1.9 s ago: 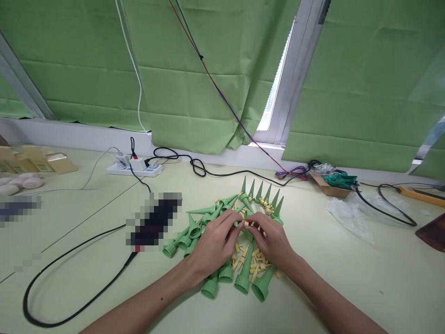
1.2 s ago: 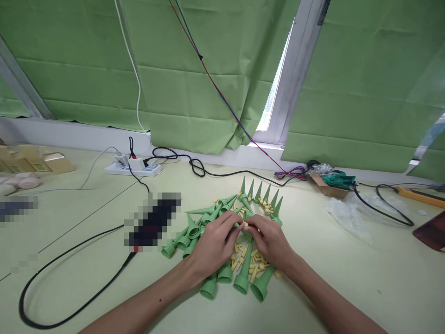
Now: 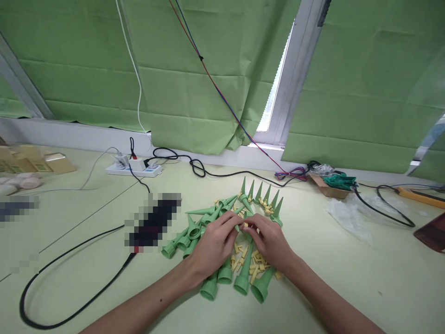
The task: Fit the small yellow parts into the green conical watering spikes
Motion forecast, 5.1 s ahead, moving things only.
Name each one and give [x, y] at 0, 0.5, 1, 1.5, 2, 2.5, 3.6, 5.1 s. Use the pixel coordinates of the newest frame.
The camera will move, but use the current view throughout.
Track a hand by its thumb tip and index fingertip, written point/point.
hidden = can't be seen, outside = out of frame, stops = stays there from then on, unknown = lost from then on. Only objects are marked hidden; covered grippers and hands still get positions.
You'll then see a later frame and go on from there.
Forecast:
left hand: [237, 227]/[249, 228] [237, 230]/[247, 230] [237, 231]/[246, 232] [237, 231]/[246, 232] [238, 229]/[246, 233] [238, 230]/[246, 234] [236, 230]/[246, 233] [237, 231]/[244, 238]
right hand: [248, 227]/[243, 226] [250, 225]/[244, 225] [250, 226]/[244, 226] [250, 227]/[244, 226] [248, 227]/[245, 228] [249, 228]/[245, 229] [247, 228]/[245, 233] [247, 231]/[245, 236]

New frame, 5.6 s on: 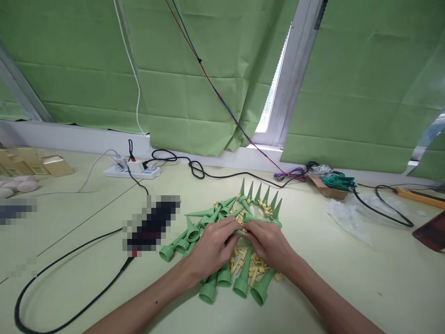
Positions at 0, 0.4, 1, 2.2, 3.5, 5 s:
green conical watering spike: [238, 232] [235, 228] [236, 228] [235, 235] [235, 235] [248, 221]
small yellow valve part: [244, 231] [243, 228] [243, 235] [241, 246] [240, 247] hidden
left hand: [237, 232]/[243, 238] [240, 230]/[246, 228] [235, 216]/[243, 220] [238, 217]/[239, 238] [238, 217]/[241, 236] [242, 230]/[249, 216]
right hand: [246, 232]/[243, 234] [246, 231]/[241, 231] [241, 237]/[238, 233] [239, 246]/[243, 255] [238, 246]/[242, 257] [251, 227]/[251, 230]

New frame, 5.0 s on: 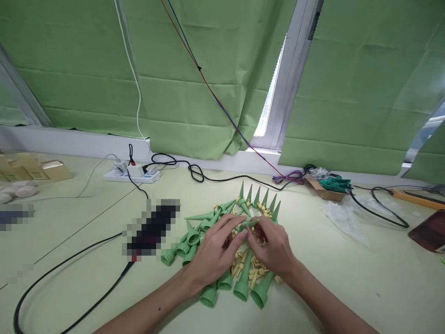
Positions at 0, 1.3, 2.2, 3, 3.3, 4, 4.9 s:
green conical watering spike: [248, 224] [253, 204] hidden hidden hidden hidden hidden
left hand: [242, 234]/[249, 219] [250, 247]/[248, 260] [252, 248]/[248, 261] [254, 251]/[249, 264] [254, 251]/[249, 264] [243, 226]/[244, 225] [232, 216]/[227, 226]
right hand: [251, 230]/[251, 233] [256, 196]/[256, 201] [253, 210]/[251, 209] [253, 212]/[252, 211] [253, 212]/[252, 213] [245, 208]/[246, 211] [254, 219]/[251, 221]

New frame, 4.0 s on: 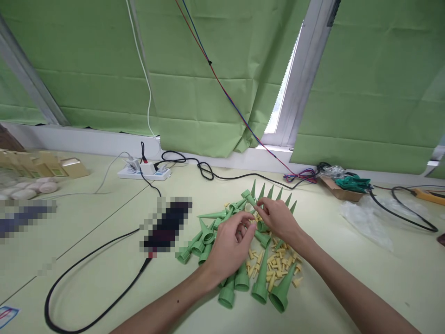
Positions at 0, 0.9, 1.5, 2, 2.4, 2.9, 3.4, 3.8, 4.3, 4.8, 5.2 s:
green conical watering spike: hidden [243, 219] [244, 220] [243, 217] [236, 213] [240, 218] [241, 224] [241, 225] stops
left hand: [257, 224]/[257, 223] [246, 214]/[240, 223] [248, 215]/[244, 223] [245, 211]/[242, 217] [237, 208]/[232, 211] [242, 210]/[237, 205] [240, 208]/[242, 208] [239, 208]/[244, 208] [240, 207]/[243, 211] stops
right hand: [257, 206]/[257, 209] [266, 217]/[263, 219] [260, 226]/[257, 220] [260, 222]/[256, 217] [252, 234]/[249, 237] [253, 236]/[248, 239] [252, 234]/[250, 238] [256, 225]/[253, 230] [249, 240]/[251, 242] [248, 252]/[252, 250] [250, 244]/[251, 245]

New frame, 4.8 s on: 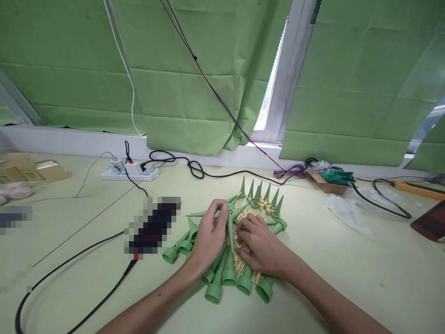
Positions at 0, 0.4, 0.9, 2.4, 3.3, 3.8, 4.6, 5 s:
green conical watering spike: [230, 225] [231, 226] [232, 225] [235, 231] [235, 234] [236, 233] [237, 231] [238, 217]
left hand: [230, 207]/[233, 207] [231, 207]/[234, 207] [232, 208]/[233, 212] [239, 213]/[238, 220] [240, 216]/[243, 219] [239, 215]/[240, 218] [240, 218]/[244, 221] [238, 216]/[236, 208]
right hand: [238, 250]/[242, 247] [240, 242]/[241, 242] [249, 221]/[241, 218] [250, 222]/[241, 215] [249, 221]/[246, 229] [249, 221]/[245, 227] [249, 222]/[254, 237] [254, 221]/[254, 234]

